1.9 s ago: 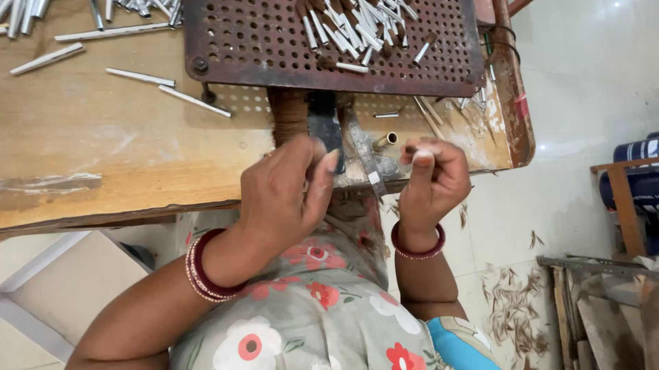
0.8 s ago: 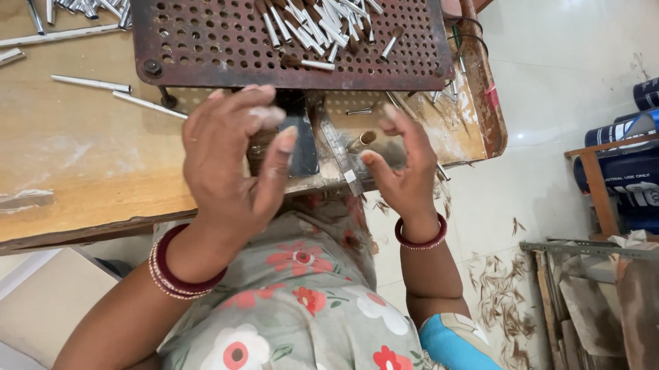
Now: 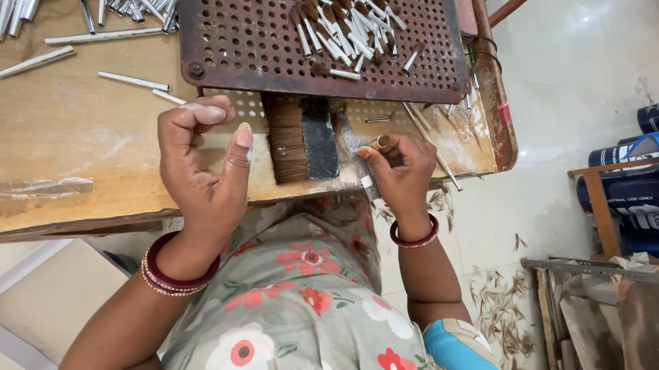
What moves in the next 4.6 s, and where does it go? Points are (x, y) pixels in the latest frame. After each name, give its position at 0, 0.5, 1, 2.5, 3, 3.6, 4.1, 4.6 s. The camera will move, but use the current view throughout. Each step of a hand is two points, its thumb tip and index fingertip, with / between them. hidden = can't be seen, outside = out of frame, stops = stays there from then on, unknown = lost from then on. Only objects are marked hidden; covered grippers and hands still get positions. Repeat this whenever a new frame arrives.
long silver tube: (36, 62) (36, 62) (36, 62) (58, 54) (331, 201) (336, 200) (323, 201) (318, 209)
tuft of brown bristles: (384, 141) (385, 153) (385, 168) (385, 179) (362, 197) (361, 200) (360, 203) (356, 206)
left hand: (245, 131)/(218, 124) (243, 130)/(220, 127) (341, 179)/(336, 148) (57, 67)/(30, 43) (325, 206)/(328, 188) (320, 208)/(329, 191) (319, 205)/(321, 191) (327, 215)/(325, 198)
right hand: (359, 149)/(380, 150) (378, 135)/(387, 130) (412, 167)/(401, 164) (396, 180)/(399, 167) (382, 196)/(369, 187) (357, 207)/(364, 196) (371, 231)/(378, 174) (356, 263)/(371, 181)

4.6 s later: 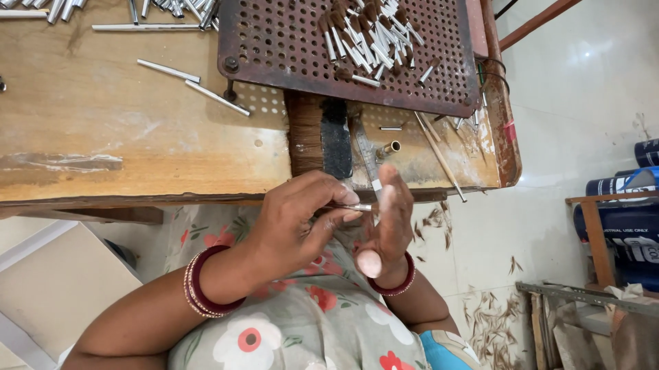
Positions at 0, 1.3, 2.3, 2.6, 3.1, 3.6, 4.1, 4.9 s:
wooden rod with metal tips: (440, 155) (434, 152) (368, 203) (423, 172) stops
long silver tube: (342, 207) (225, 112) stops
short silver ferrule: (361, 208) (306, 161) (314, 164) (309, 164) (357, 201) (356, 223) (352, 238) (390, 216)
tuft of brown bristles: (375, 209) hidden hidden (295, 157) hidden hidden hidden (386, 204)
left hand: (346, 215)/(346, 198) (307, 168)/(302, 172) (317, 172)/(316, 172) (315, 175)/(309, 177) (361, 221)/(359, 203) (337, 201)/(336, 205) (360, 225)/(355, 218) (356, 257)/(348, 237)
right hand: (371, 263)/(390, 186) (440, 165)/(451, 166) (379, 211)/(390, 205) (419, 185)/(428, 178) (363, 227)/(369, 210) (356, 236)/(368, 224) (353, 240)/(363, 233) (397, 230)/(396, 221)

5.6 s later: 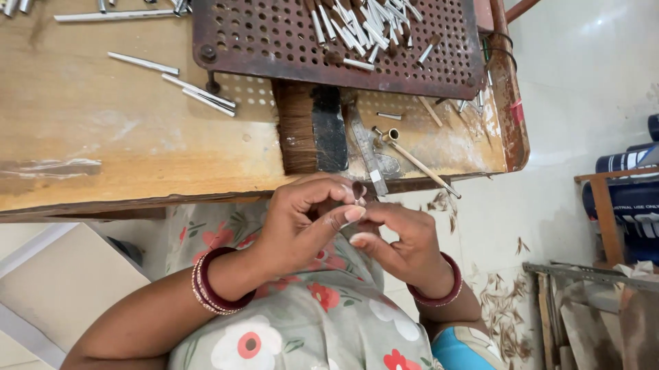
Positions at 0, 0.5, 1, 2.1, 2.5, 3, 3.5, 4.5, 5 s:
tuft of brown bristles: hidden hidden hidden (330, 185) (348, 191) (370, 195) (395, 146) (391, 145) hidden
left hand: (355, 213)/(348, 204) (291, 184)/(283, 114) (265, 161)/(247, 117) (311, 187)/(301, 181) (344, 197)/(336, 201) (358, 196)/(352, 202) (389, 165)/(396, 104) (339, 127)/(329, 95) (210, 133)/(219, 124)
right hand: (354, 238)/(360, 216) (379, 93)/(386, 82) (316, 177)/(325, 165) (342, 191)/(350, 181) (348, 201)/(357, 189) (367, 219)/(371, 177) (412, 144)/(410, 142) (404, 159)/(434, 129) (369, 160)/(389, 150)

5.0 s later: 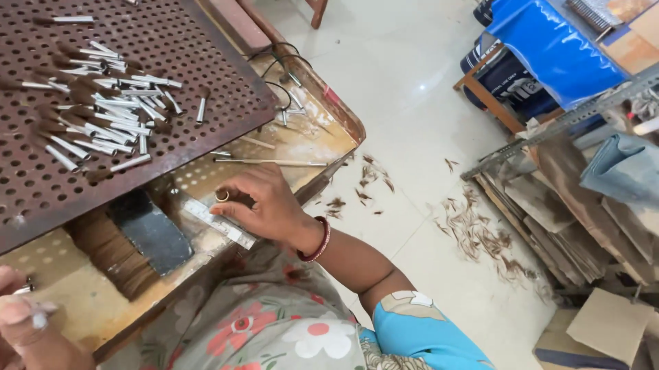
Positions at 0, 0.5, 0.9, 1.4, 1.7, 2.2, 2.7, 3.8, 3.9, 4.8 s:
small brass cup: (222, 195) (229, 195) (221, 189) (213, 200) (179, 216) stops
long silver tube: outside outside outside outside outside outside outside (176, 292) (179, 291) (177, 297)
tuft of brown bristles: hidden hidden hidden hidden (234, 219) (225, 253) (232, 246) (225, 261) (225, 264) (222, 274)
left hand: (16, 310)/(34, 287) (18, 298)/(4, 301) (22, 293)/(1, 304) (48, 298)/(23, 306) (155, 269)/(140, 249) (188, 274)/(196, 277) (91, 276)/(84, 271) (180, 299)/(165, 287) (180, 299)/(166, 286) (178, 307)/(164, 292)
right hand: (215, 216)/(229, 196) (220, 209)/(235, 189) (216, 205)/(229, 190) (216, 194)/(225, 188) (244, 210)/(242, 206) (236, 271)/(226, 235) (232, 260)/(240, 235) (230, 260)/(226, 248) (229, 263)/(225, 250) (197, 355)/(178, 268)

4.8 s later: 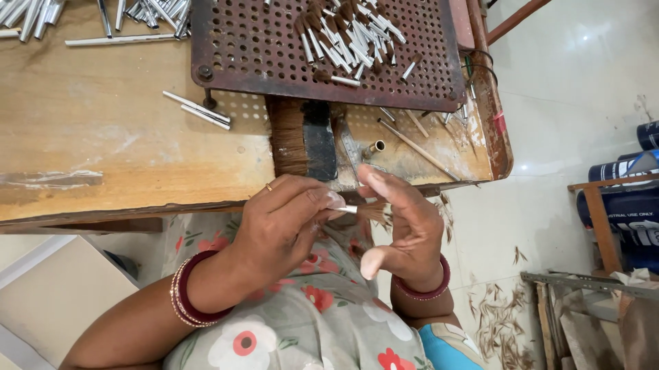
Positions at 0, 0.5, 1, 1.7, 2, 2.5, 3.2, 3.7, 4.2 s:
wooden rod with metal tips: (419, 150) (419, 150) (419, 150) (419, 150) (410, 141) (359, 200) (417, 155) stops
long silver tube: (334, 207) (333, 210) (340, 215) (208, 123) stops
short silver ferrule: (348, 209) (353, 211) (355, 218) (324, 181) (289, 160) (299, 165) (343, 199) (344, 222) (342, 218)
tuft of brown bristles: (372, 212) (367, 212) hidden hidden hidden hidden hidden hidden (334, 204)
left hand: (325, 215)/(335, 196) (339, 219)/(339, 202) (341, 224)/(339, 208) (319, 195)/(320, 184) (280, 163)/(279, 157) (297, 172)/(299, 166) (343, 214)/(342, 205) (329, 206)/(326, 205) (329, 212)/(334, 203)
right hand: (362, 259)/(365, 185) (356, 269)/(369, 194) (359, 234)/(372, 199) (361, 185)/(371, 173) (423, 158)/(432, 154) (361, 206)/(372, 199) (365, 225)/(367, 196) (346, 233)/(357, 218) (352, 234)/(354, 217)

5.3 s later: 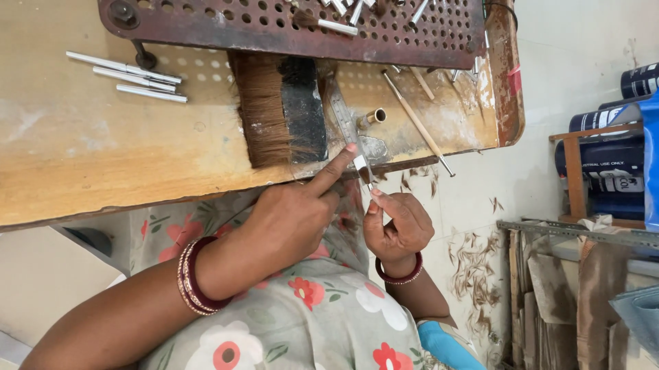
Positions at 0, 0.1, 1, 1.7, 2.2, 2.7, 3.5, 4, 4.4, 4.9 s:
tuft of brown bristles: hidden hidden hidden hidden (254, 134) (280, 135) (333, 174) (380, 121) (376, 115) (375, 111)
left hand: (321, 213)/(323, 203) (321, 213)/(322, 205) (268, 162)/(245, 96) (235, 175)/(246, 81) (249, 153)/(231, 104) (265, 156)/(258, 144) (326, 175)/(314, 185) (359, 126)/(383, 58) (351, 134)/(378, 63) (239, 108)/(227, 117)
right hand: (376, 199)/(378, 189) (374, 199)/(376, 191) (348, 46)/(368, 2) (346, 151)/(303, 73) (270, 133)/(279, 136) (305, 128)/(310, 122) (366, 175)/(365, 164) (390, 113)/(386, 113) (358, 146)/(389, 79) (357, 116)/(375, 106)

